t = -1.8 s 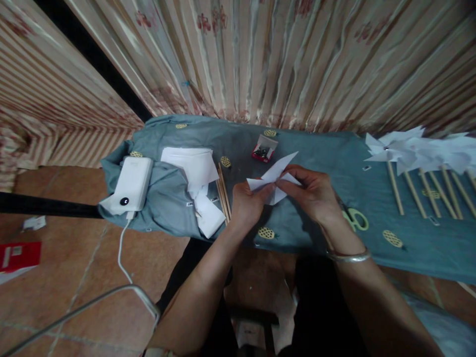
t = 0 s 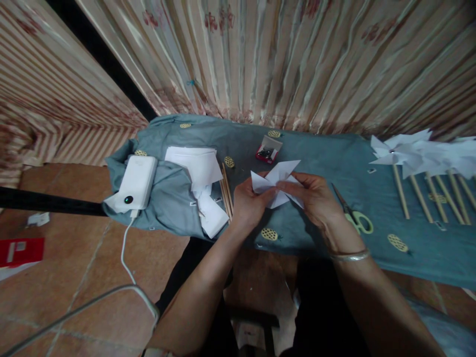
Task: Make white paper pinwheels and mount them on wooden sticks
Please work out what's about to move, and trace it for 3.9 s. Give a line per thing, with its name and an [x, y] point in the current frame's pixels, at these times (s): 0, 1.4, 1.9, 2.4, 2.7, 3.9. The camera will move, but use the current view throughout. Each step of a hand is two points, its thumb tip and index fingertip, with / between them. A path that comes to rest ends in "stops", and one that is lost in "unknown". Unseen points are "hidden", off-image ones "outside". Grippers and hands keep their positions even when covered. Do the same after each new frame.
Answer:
white paper pinwheel: [277, 185] [234, 163] [239, 164] [242, 164] [241, 163] [276, 169]
left hand: [278, 187]/[274, 178] [236, 165]/[227, 153] [241, 167]/[234, 154] [243, 167]/[236, 154] [242, 166]/[235, 155] [281, 172]/[272, 158]
right hand: [275, 185]/[275, 180] [269, 155]/[268, 156] [263, 154]/[267, 155] unknown

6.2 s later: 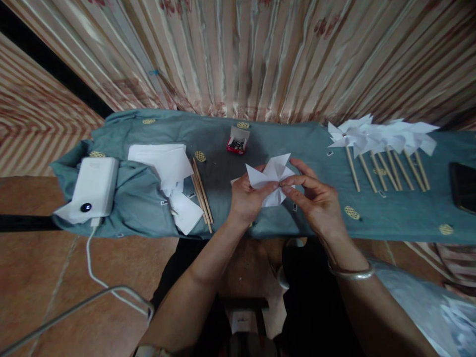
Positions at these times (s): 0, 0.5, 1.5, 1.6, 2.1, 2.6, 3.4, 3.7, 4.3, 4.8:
left hand: [282, 184]/[273, 170] [281, 184]/[273, 172] [281, 186]/[274, 174] [280, 186]/[273, 174] [279, 187]/[273, 174] [279, 189]/[274, 175] [280, 192]/[273, 179] [280, 192]/[273, 188] stops
right hand: [282, 188]/[282, 186] [282, 189]/[283, 187] [279, 188]/[282, 188] [279, 188]/[283, 188] [278, 189]/[288, 178] [279, 190]/[292, 166] [278, 192]/[287, 170] stops

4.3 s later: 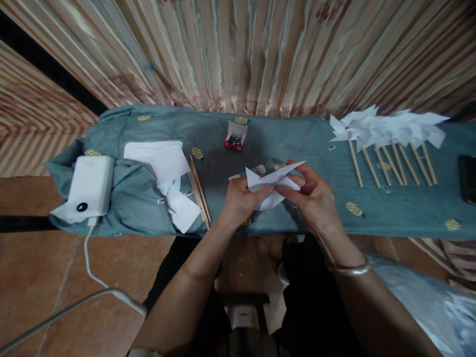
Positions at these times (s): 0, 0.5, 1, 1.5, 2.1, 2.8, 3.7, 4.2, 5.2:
right hand: [276, 187]/[287, 165] [275, 186]/[286, 165] [274, 187]/[286, 166] [273, 187]/[283, 168] [273, 187]/[281, 169] [275, 185]/[281, 168] [275, 186]/[280, 168] stops

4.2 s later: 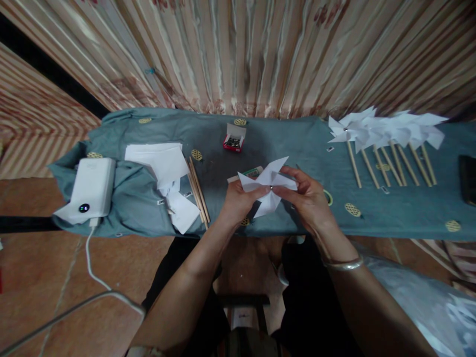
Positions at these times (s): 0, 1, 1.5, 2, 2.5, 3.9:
white paper pinwheel: [269, 186] [269, 188] [266, 191] [265, 192] [272, 191] [283, 201]
wooden stick: hidden hidden hidden hidden [200, 201] [241, 209]
metal thumbtack: [271, 187] [270, 190] [267, 192] [268, 193] [274, 192] [286, 202]
left hand: [276, 189]/[267, 185] [273, 190]/[266, 188] [270, 192]/[263, 193] [262, 195]/[257, 189] [202, 188]/[202, 178] [243, 213]/[246, 210]
right hand: [272, 189]/[276, 170] [271, 191]/[275, 173] [266, 193]/[271, 177] [268, 192]/[273, 178] [275, 191]/[280, 176] [287, 204]/[290, 185]

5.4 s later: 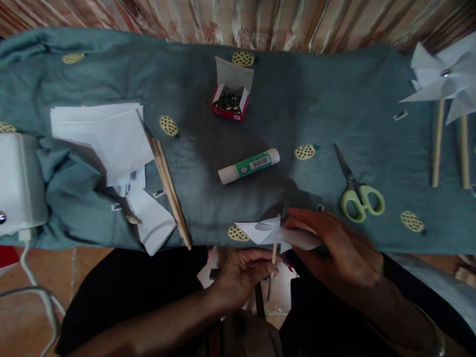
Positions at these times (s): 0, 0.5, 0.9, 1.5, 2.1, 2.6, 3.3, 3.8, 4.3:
white paper pinwheel: [277, 234] [277, 230] [276, 227] [275, 223] [274, 221] [274, 216] [294, 270] [294, 270] [299, 265]
wooden stick: [274, 258] [275, 262] [276, 261] [276, 264] [276, 265] [276, 276] [272, 271] [284, 270] [285, 268]
metal thumbtack: hidden hidden hidden hidden hidden [277, 216] [298, 270] hidden hidden
left hand: [282, 265]/[283, 262] [284, 266]/[285, 266] [284, 266]/[287, 267] [287, 267]/[288, 271] [287, 272]/[290, 272] [289, 274]/[288, 272] [288, 292]/[279, 282] [294, 283]/[296, 286] [296, 286]/[301, 279]
right hand: [294, 236]/[289, 212] [294, 231]/[286, 207] [294, 228]/[285, 203] [293, 224]/[283, 200] [293, 222]/[284, 201] [285, 216]/[280, 199] [305, 271]/[304, 248] [318, 278]/[315, 256] [319, 269]/[323, 248]

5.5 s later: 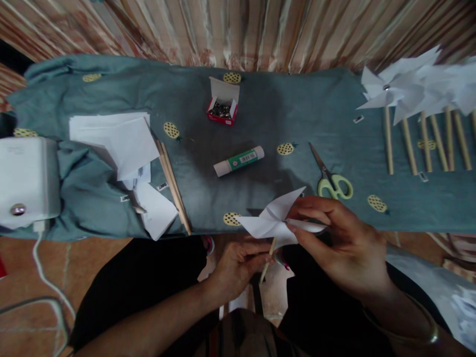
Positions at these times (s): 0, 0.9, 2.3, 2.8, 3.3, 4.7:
white paper pinwheel: [281, 221] [277, 214] [326, 229] [298, 264] [303, 261] [313, 243]
wooden stick: [274, 243] [269, 265] [279, 259] [279, 249] [282, 249] [283, 253]
metal thumbtack: [285, 222] [281, 214] [331, 229] hidden hidden hidden
left hand: [283, 259]/[289, 253] [282, 268]/[281, 260] [290, 271]/[281, 263] [290, 264]/[275, 254] [287, 262]/[275, 255] [287, 267]/[279, 262]
right hand: [293, 228]/[294, 205] [284, 216]/[287, 199] [328, 228]/[329, 207] [318, 277]/[312, 268] [318, 275]/[323, 262] [332, 251]/[351, 219]

